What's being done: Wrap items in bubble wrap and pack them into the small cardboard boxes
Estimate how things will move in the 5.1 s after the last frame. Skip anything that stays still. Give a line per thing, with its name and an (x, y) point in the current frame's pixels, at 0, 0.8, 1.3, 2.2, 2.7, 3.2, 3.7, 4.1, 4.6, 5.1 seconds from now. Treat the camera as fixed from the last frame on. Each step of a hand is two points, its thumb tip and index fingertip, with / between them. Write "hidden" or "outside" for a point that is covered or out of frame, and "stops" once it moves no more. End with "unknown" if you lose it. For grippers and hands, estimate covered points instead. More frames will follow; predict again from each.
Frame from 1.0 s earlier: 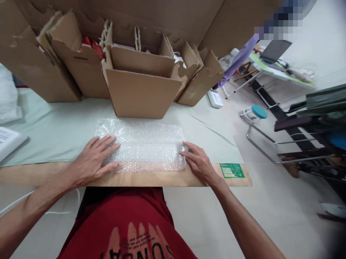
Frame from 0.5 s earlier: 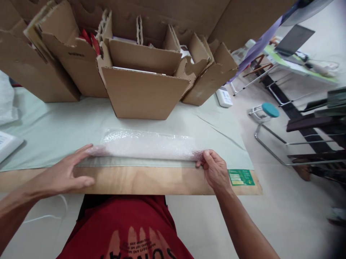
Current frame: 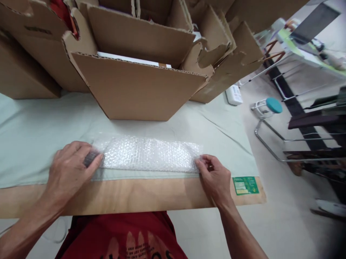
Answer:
larger bubble wrap sheet: (147, 154) (125, 167) (103, 170) (88, 149) (90, 146) (90, 152) (91, 149) (94, 151) (97, 152) (91, 167)
left hand: (98, 153)/(93, 152) (59, 129)/(57, 129) (89, 187)/(107, 172) (88, 167)/(79, 150) (91, 170)/(70, 153) (82, 184)/(85, 176) (79, 172)/(78, 162) (84, 181)/(83, 168) (82, 163)/(79, 154) (86, 173)/(87, 151)
right hand: (198, 159)/(200, 157) (170, 185)/(173, 182) (138, 203)/(131, 191) (109, 175)/(108, 150) (118, 170)/(108, 167) (111, 172)/(104, 162) (111, 166)/(104, 154) (110, 166)/(102, 164) (109, 170)/(102, 161) (106, 173)/(103, 163)

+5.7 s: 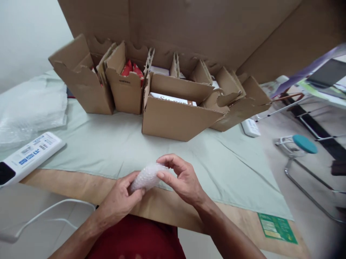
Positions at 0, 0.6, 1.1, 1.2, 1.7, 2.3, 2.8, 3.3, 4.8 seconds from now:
larger bubble wrap sheet: (150, 177) (253, 110) (212, 104) (209, 105) hidden hidden hidden (223, 128) hidden
cardboard box with Super Meal carton: (178, 112) (178, 112) (178, 112) (178, 112) (178, 112) (178, 112) (178, 119) (187, 125) (291, 193)
left hand: (142, 187)/(150, 173) (165, 135)/(169, 106) (165, 125)/(169, 96) (164, 125)/(169, 96) (165, 125)/(168, 96) (162, 124)/(155, 90) (164, 126)/(157, 109) (162, 142)/(152, 116) (177, 167)/(173, 150)
right hand: (157, 173)/(157, 163) (268, 119)/(269, 114) (222, 103)/(221, 104) (217, 103)/(216, 105) (203, 112)/(202, 111) (227, 99)/(225, 105) (205, 130)/(201, 125) (218, 149)/(216, 146) (296, 217)/outside

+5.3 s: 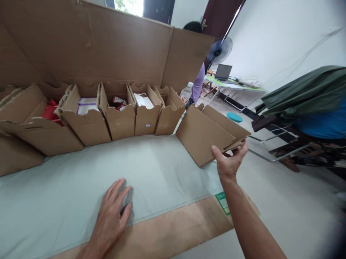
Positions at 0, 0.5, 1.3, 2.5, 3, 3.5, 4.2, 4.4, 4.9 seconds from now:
cardboard box with Super Meal carton: (208, 135) (200, 125) (191, 112) (185, 109) stops
cardboard box with red cracker bag: (169, 112) (169, 112) (169, 112) (173, 130) (213, 195) (132, 181) (109, 139) (108, 140) (107, 137)
left hand: (125, 199)/(131, 187) (126, 200)/(132, 189) (127, 200)/(133, 189) (125, 200)/(132, 188) (143, 207)/(138, 178) (103, 218)/(94, 194) (92, 175)/(73, 156) (89, 175)/(69, 156) (100, 220)/(100, 196)

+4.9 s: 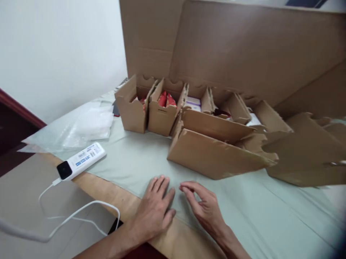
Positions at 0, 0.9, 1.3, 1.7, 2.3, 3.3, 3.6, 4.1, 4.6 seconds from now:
smaller bubble wrap sheet: hidden (81, 121) (124, 158) (196, 195) (196, 193) (195, 218) (185, 211) stops
left hand: (171, 209)/(175, 189) (173, 199)/(181, 182) (165, 199)/(170, 187) (159, 217)/(169, 211) (177, 190)/(179, 184) (166, 206)/(161, 195) (157, 199)/(159, 184) (178, 212)/(181, 190) (179, 207)/(182, 188)
right hand: (185, 186)/(180, 185) (80, 129)/(79, 131) (147, 151)/(145, 157) (228, 188)/(221, 190) (223, 196)/(218, 197) (253, 238)/(239, 231) (227, 211)/(219, 203) (191, 216)/(190, 193) (200, 220)/(195, 200)

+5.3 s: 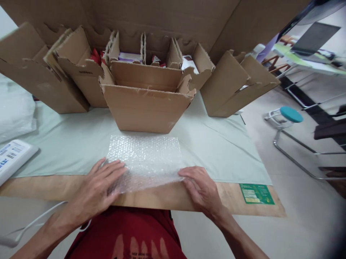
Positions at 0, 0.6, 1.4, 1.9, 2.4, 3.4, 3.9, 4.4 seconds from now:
smaller bubble wrap sheet: (144, 163) (150, 150) (144, 160) (141, 188) (139, 186) (137, 160) (138, 162) (139, 157)
left hand: (116, 184)/(127, 171) (117, 151)/(118, 148) (109, 147)/(108, 145) (124, 144)/(128, 142) (133, 175)/(141, 172) (124, 176)/(129, 169) (125, 181)/(130, 177) (127, 164)/(127, 156)
right hand: (185, 177)/(178, 176) (178, 148)/(180, 137) (173, 167)/(170, 151) (160, 221)/(148, 217) (147, 241)/(138, 218) (149, 188)/(138, 179) (146, 174)/(140, 172) (144, 173)/(138, 167)

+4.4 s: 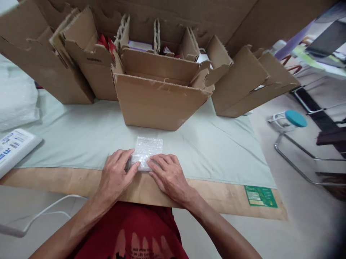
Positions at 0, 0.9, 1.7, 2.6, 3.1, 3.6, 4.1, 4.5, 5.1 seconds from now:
cardboard box with red cracker bag: (158, 94) (158, 94) (158, 94) (165, 97) (164, 95) (164, 97) (178, 117) (193, 108) (178, 124)
smaller bubble wrap sheet: (147, 154) (161, 177) (297, 50) (146, 64) (139, 86) (139, 81) (147, 102) (155, 92) (152, 108)
left hand: (135, 161)/(135, 152) (160, 183)/(163, 178) (153, 94)/(159, 79) (147, 113)/(158, 112) (148, 110)/(158, 105) (138, 96)/(120, 68) (140, 126)/(125, 99) (144, 124)/(126, 87) (145, 134)/(133, 106)
right hand: (152, 171)/(146, 164) (164, 170)/(163, 169) (302, 69)/(320, 53) (157, 67)/(155, 71) (147, 88)/(135, 85) (215, 108)/(219, 94) (206, 136)/(214, 117) (221, 133)/(238, 107) (205, 154)/(224, 126)

